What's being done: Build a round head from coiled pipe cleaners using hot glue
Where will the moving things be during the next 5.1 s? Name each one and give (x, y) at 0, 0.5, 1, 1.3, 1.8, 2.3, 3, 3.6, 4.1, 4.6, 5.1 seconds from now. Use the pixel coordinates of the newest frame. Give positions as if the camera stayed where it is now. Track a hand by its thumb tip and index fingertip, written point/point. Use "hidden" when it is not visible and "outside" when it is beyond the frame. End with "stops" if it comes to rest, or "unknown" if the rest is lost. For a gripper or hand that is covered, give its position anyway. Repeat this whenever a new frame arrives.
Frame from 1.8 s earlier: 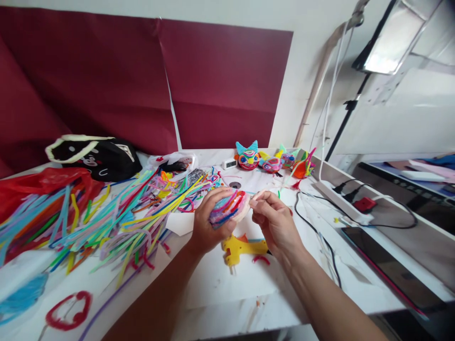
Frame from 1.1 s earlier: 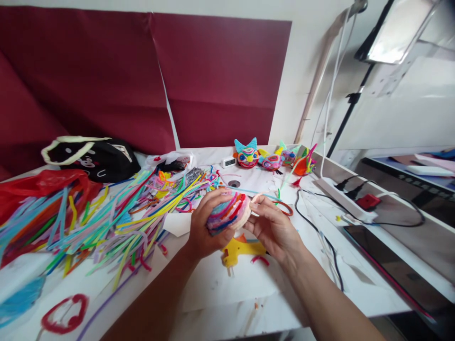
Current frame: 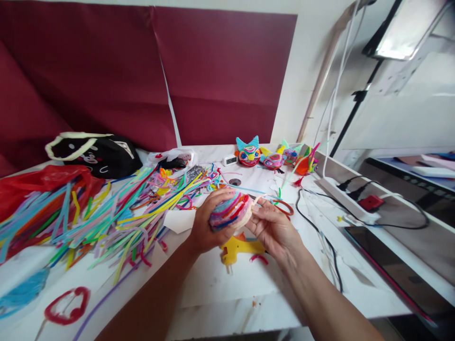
multicolored coiled pipe cleaner head: (232, 212) (234, 203) (234, 202) (231, 203) (228, 202) (229, 204) (229, 204) (231, 205) (232, 203) (225, 204) (227, 206)
left hand: (236, 225)/(236, 198) (234, 220)/(230, 189) (239, 216)/(232, 187) (238, 216)/(233, 188) (234, 214)/(229, 188) (233, 216)/(230, 189) (232, 217)/(229, 189) (234, 220)/(233, 192) (236, 216)/(234, 190) (231, 214)/(231, 190) (231, 214)/(232, 191)
right hand: (252, 209)/(259, 200) (255, 203)/(265, 198) (245, 208)/(261, 201) (240, 211)/(257, 203) (238, 213)/(250, 203) (248, 203)/(251, 202) (251, 202)/(255, 201) (252, 203)/(257, 203) (246, 205)/(254, 206) (239, 210)/(244, 208) (240, 210)/(245, 209)

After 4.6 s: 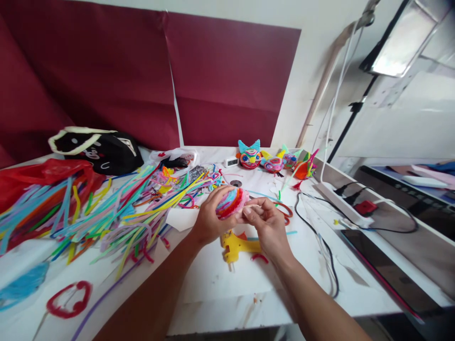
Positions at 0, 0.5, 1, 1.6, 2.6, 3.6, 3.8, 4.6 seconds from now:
left hand: (235, 212)/(236, 189) (234, 213)/(236, 190) (234, 217)/(238, 193) (230, 220)/(237, 194) (235, 218)/(240, 195) (237, 218)/(240, 195) (240, 217)/(240, 192) (236, 215)/(236, 190)

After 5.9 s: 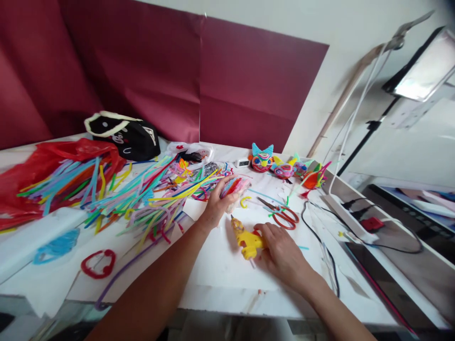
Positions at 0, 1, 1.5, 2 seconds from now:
yellow hot glue gun: (247, 241) (294, 215) (295, 222) (297, 226)
left hand: (236, 194)/(236, 177) (244, 202)/(242, 177) stops
right hand: (269, 250)/(255, 232) (286, 231)/(284, 228) (287, 233)/(286, 219) (288, 235)/(284, 223)

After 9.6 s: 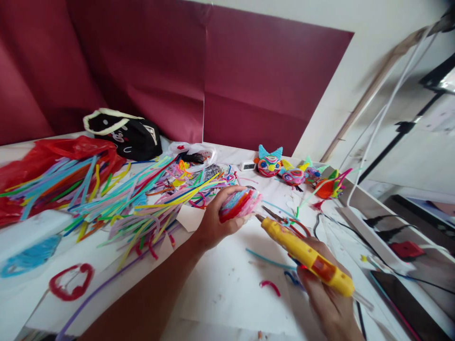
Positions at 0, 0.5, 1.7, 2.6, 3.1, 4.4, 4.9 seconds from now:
multicolored coiled pipe cleaner head: (238, 206) (238, 206) (235, 205) (243, 213) (249, 215) stops
yellow hot glue gun: (305, 255) (306, 252) (249, 270) stops
left hand: (246, 218)/(244, 191) (246, 219)/(245, 191) (243, 218)/(240, 186) (247, 227)/(250, 195) (252, 228)/(258, 201) (251, 231)/(259, 205) (250, 228)/(258, 206)
right hand: (303, 263)/(293, 250) (302, 263)/(295, 249) (253, 224)/(248, 216) (258, 225)/(259, 228) (262, 227)/(264, 230) (263, 221)/(265, 239) (268, 220)/(264, 239)

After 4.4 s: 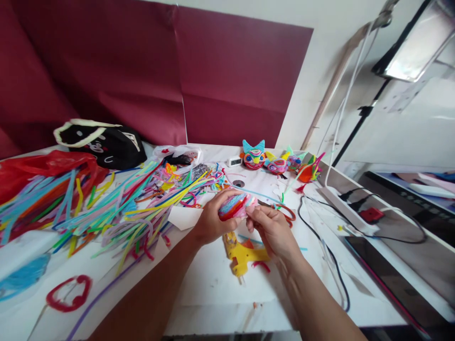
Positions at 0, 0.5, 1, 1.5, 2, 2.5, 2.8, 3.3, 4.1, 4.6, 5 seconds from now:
left hand: (238, 219)/(243, 195) (237, 217)/(242, 196) (237, 216)/(241, 195) (237, 217)/(242, 195) (239, 215)/(241, 195) (238, 217)/(241, 196) (240, 217)/(241, 196) (238, 220)/(239, 197) (242, 227)/(243, 201) (242, 230)/(243, 198) (243, 215)/(242, 188)
right hand: (246, 208)/(250, 224) (250, 206)/(248, 223) (245, 216)/(246, 223) (245, 216)/(249, 225) (245, 216)/(248, 225) (242, 213)/(248, 227) (242, 212)/(248, 226) (251, 206)/(253, 222) (254, 203)/(257, 224) (262, 201)/(261, 209) (253, 206)/(247, 220)

